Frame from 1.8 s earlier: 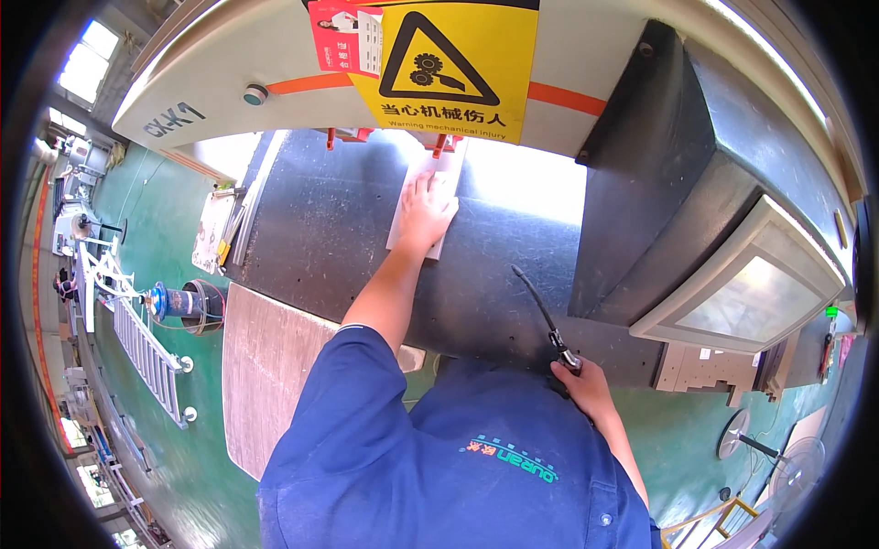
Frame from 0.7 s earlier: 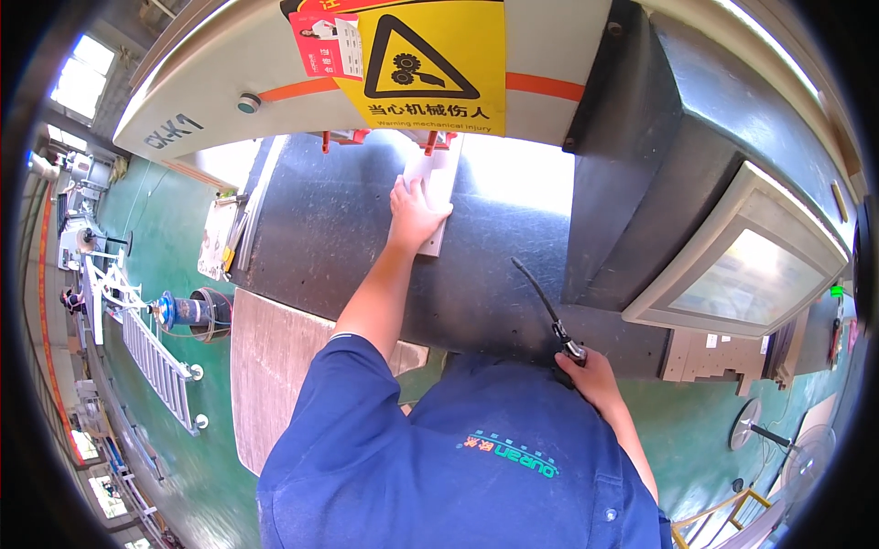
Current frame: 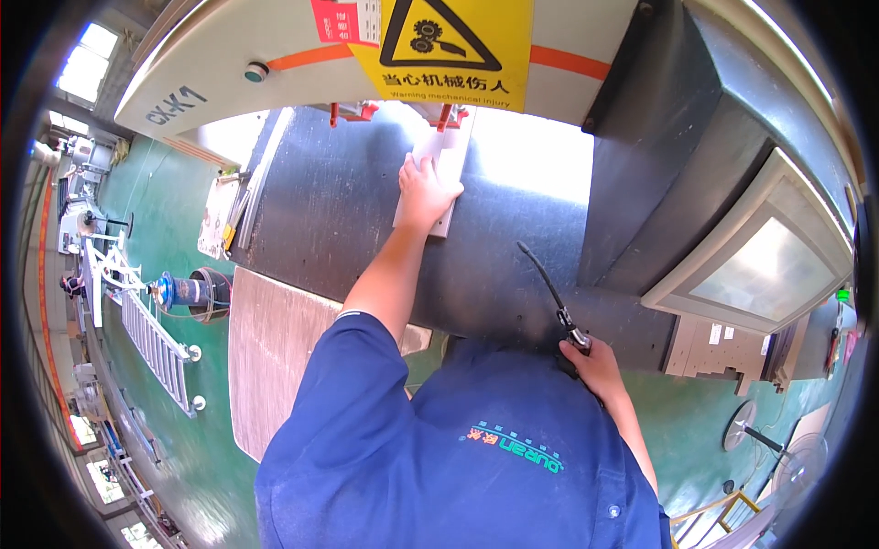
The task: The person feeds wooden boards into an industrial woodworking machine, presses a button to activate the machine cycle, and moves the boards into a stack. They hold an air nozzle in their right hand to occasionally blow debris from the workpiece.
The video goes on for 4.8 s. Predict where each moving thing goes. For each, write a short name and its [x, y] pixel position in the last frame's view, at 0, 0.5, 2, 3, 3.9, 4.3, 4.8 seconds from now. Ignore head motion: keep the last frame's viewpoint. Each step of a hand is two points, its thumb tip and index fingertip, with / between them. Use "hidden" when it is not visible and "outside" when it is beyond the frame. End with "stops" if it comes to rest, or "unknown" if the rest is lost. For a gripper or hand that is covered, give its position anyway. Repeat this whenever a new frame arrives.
air blow gun with long black nozzle: [564, 316] [566, 317] [563, 313] [557, 316] [564, 319] [573, 361] [560, 370]
left hand: [458, 186]/[425, 156] [460, 183]/[427, 152] [313, 95]/[255, 77] [448, 199]/[426, 177] [454, 189]/[432, 165] [438, 191]/[418, 168] [444, 184]/[424, 161]
right hand: [563, 344]/[570, 348] [565, 346]/[572, 351] [565, 343]/[571, 346] [559, 347]/[568, 350] [562, 351]/[567, 355] [568, 389]/[573, 393] [558, 398]/[567, 403]

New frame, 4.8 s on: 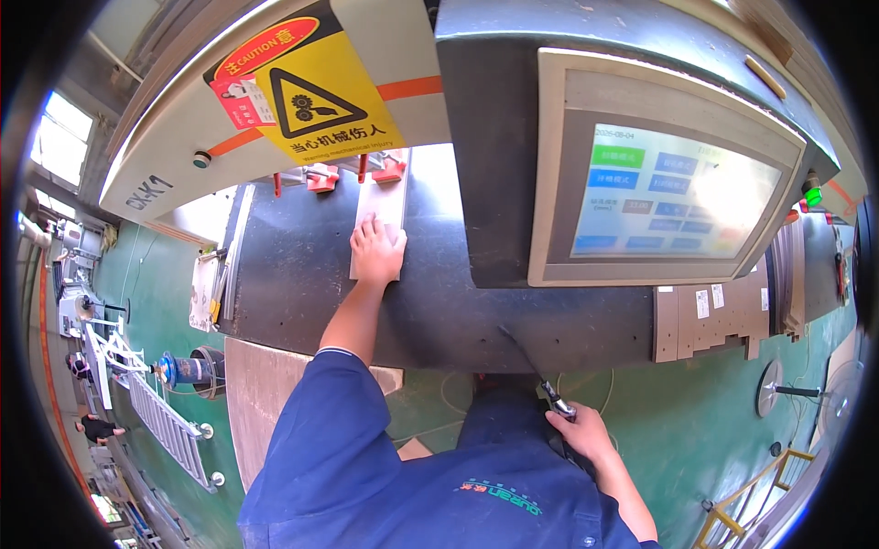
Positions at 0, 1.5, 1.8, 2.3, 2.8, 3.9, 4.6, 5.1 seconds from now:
air blow gun with long black nozzle: [547, 387] [546, 369] [546, 371] [549, 367] [547, 367] [554, 361] [555, 386] [542, 398]
narrow plain wooden board: [367, 224] [367, 218] [367, 218] [368, 218] hidden [420, 255] [420, 267] [422, 258]
narrow wooden board with white label: [393, 224] [393, 218] [393, 218] [393, 218] hidden [450, 258] [446, 284] [446, 284]
right hand: [549, 416]/[562, 419] [551, 399]/[563, 403] [551, 400]/[563, 403] [552, 397]/[564, 401] [551, 396]/[562, 399] [556, 390]/[564, 389] [563, 411]/[573, 416] [551, 424]/[565, 426]

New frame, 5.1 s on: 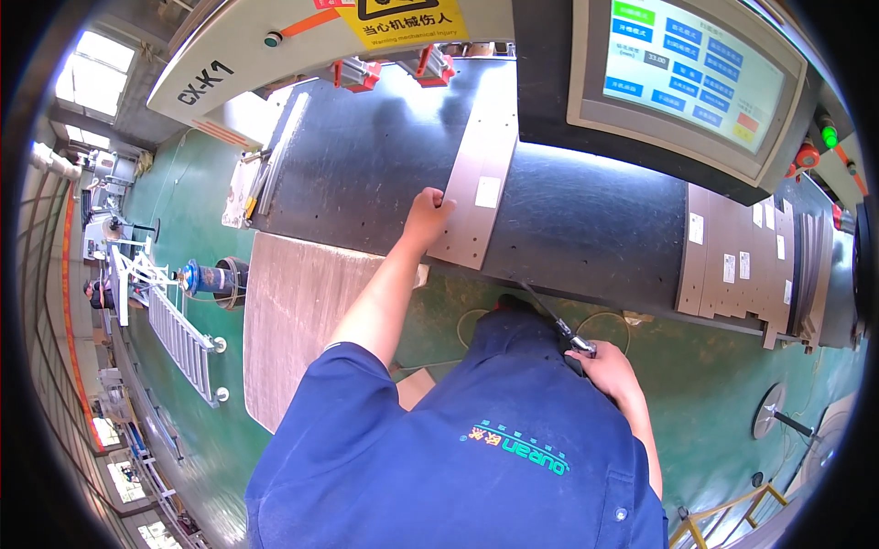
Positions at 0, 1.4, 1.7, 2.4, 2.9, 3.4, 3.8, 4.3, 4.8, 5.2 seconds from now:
air blow gun with long black nozzle: [562, 325] [545, 337] [532, 337] [525, 325] [525, 316] [558, 306] [554, 310] [552, 309] [540, 315] [539, 316]
narrow plain wooden board: [466, 165] [461, 184] [471, 190] [459, 177] [430, 164] [456, 164] [463, 156] [463, 151] stops
left hand: [453, 199]/[440, 195] [456, 235]/[428, 213] [477, 237]/[446, 224] [448, 236]/[423, 208] [400, 197]/[421, 200] [457, 216]/[435, 191] [492, 221]/[470, 195] [484, 214]/[464, 201] [490, 212]/[466, 185] [493, 190]/[458, 155]
right hand: [568, 353]/[581, 362] [546, 366]/[557, 372] [532, 366]/[545, 372] [524, 350]/[536, 361] [523, 343]/[537, 353] [546, 333]/[553, 345] [543, 336]/[549, 350] [543, 332]/[549, 347] [533, 343]/[541, 353] [533, 343]/[541, 354]

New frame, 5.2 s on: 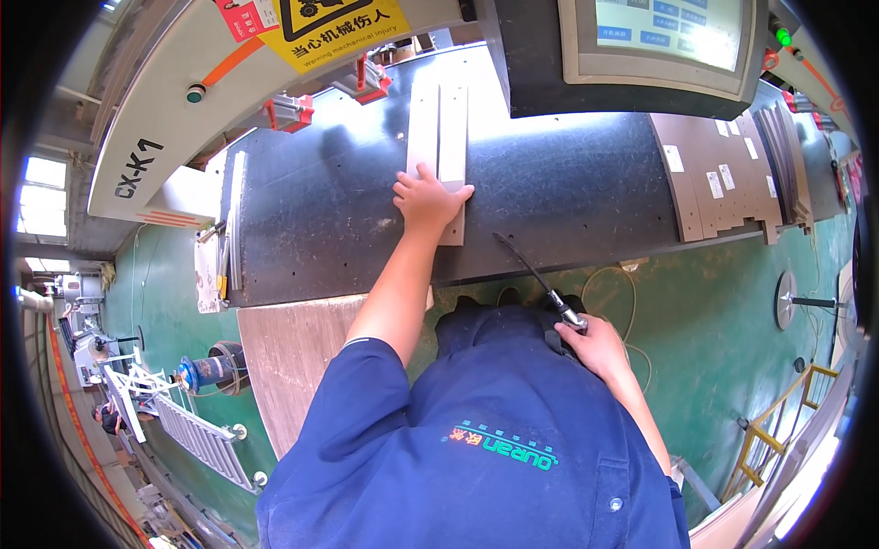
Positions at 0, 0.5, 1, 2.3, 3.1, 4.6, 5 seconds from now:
air blow gun with long black nozzle: [555, 298] [554, 295] [555, 293] [596, 293] [728, 339] [747, 335] [741, 319]
narrow plain wooden board: [423, 154] [428, 160] [440, 156] [519, 196] [779, 178] [797, 165] [797, 165]
narrow wooden board with white label: [453, 159] [456, 169] [476, 176] [547, 201] [797, 192] [800, 163] [800, 163]
left hand: [464, 189]/[417, 165] [463, 199]/[411, 168] [494, 202]/[436, 164] [511, 185]/[522, 185] [791, 193]/[766, 156] [706, 179]/[686, 144] [663, 202]/[633, 170]
right hand: [560, 327]/[570, 334] [558, 325]/[569, 331] [559, 321]/[570, 327] [597, 325]/[597, 333] [721, 355]/[711, 368] [741, 349]/[737, 362] [736, 339]/[735, 350]

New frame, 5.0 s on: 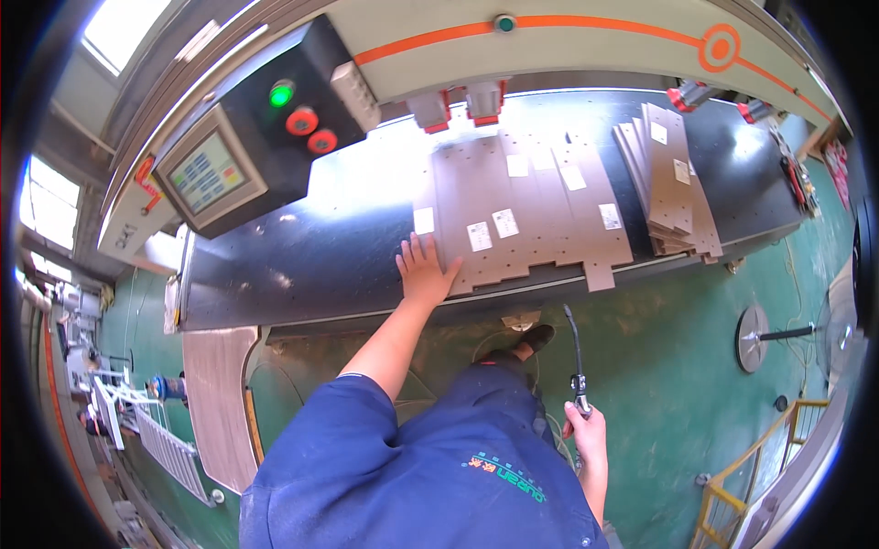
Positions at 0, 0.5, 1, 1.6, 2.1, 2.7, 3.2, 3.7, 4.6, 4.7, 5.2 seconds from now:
air blow gun with long black nozzle: [578, 380] [554, 387] [487, 354] [383, 324] [372, 313] [363, 320] [359, 322] [359, 321] [417, 347] [429, 348] [453, 345]
narrow wooden board with white label: [426, 222] [423, 223] [357, 223] [279, 266] [251, 261] [246, 265] [248, 261] [257, 252] [266, 263] stops
narrow plain wooden board: [448, 220] [448, 218] [389, 223] [315, 267] [291, 251] [292, 260] [286, 261] [289, 254] [386, 212] [410, 212] [419, 207]
narrow wooden board with white label: [474, 214] [474, 214] [474, 214] [474, 214] [474, 214] [474, 214] [474, 214] [474, 214] [474, 214] [474, 214] [438, 211]
left hand: [459, 260]/[426, 234] [477, 259]/[453, 226] [406, 264]/[391, 237] [331, 279]/[320, 256] [308, 283]/[285, 263] [275, 286]/[270, 273] [289, 278]/[273, 267] [304, 272]/[280, 255] [400, 235]/[394, 207] [419, 237]/[415, 207] [459, 241]/[441, 201]
right hand: [568, 403]/[569, 416] [544, 411]/[548, 424] [480, 378]/[487, 394] [377, 344]/[392, 355] [374, 335]/[388, 346] [365, 343]/[382, 351] [359, 340]/[378, 345] [355, 336]/[375, 343] [402, 367]/[412, 380] [416, 370]/[424, 386] [439, 368]/[447, 385]

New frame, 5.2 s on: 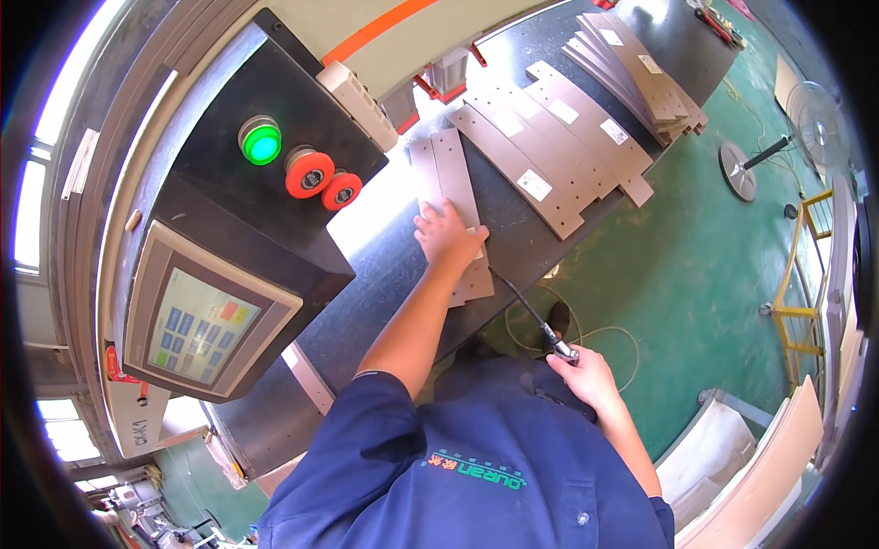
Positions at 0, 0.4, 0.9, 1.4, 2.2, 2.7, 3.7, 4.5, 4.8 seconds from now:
air blow gun with long black nozzle: [547, 331] [542, 327] [531, 321] [474, 354] [597, 302] [599, 306] [414, 367] [371, 343] [370, 343]
narrow wooden board with white label: [306, 375] [306, 375] [306, 375] [310, 378] [484, 207] [510, 215] stops
narrow plain wooden board: [435, 220] [407, 236] [387, 273] [381, 269] [381, 269] [381, 263] [281, 359] [266, 361] [271, 369]
narrow wooden board with white label: [463, 213] [437, 235] [394, 295] [374, 307] [374, 307] [376, 299] [273, 367] [261, 373] [266, 378]
left hand: [483, 231]/[440, 201] [450, 254]/[404, 224] [396, 302]/[385, 277] [318, 361]/[298, 373] [481, 203]/[441, 221] [420, 254]/[383, 245] [317, 362]/[298, 356] [318, 354]/[295, 350] [326, 373]/[305, 368]
right hand: [550, 359]/[562, 369] [545, 352]/[556, 359] [537, 346]/[549, 352] [485, 379]/[500, 372] [603, 329]/[607, 337] [610, 331]/[614, 337] [428, 388]/[442, 376] [385, 362]/[403, 362] [383, 362]/[402, 361]

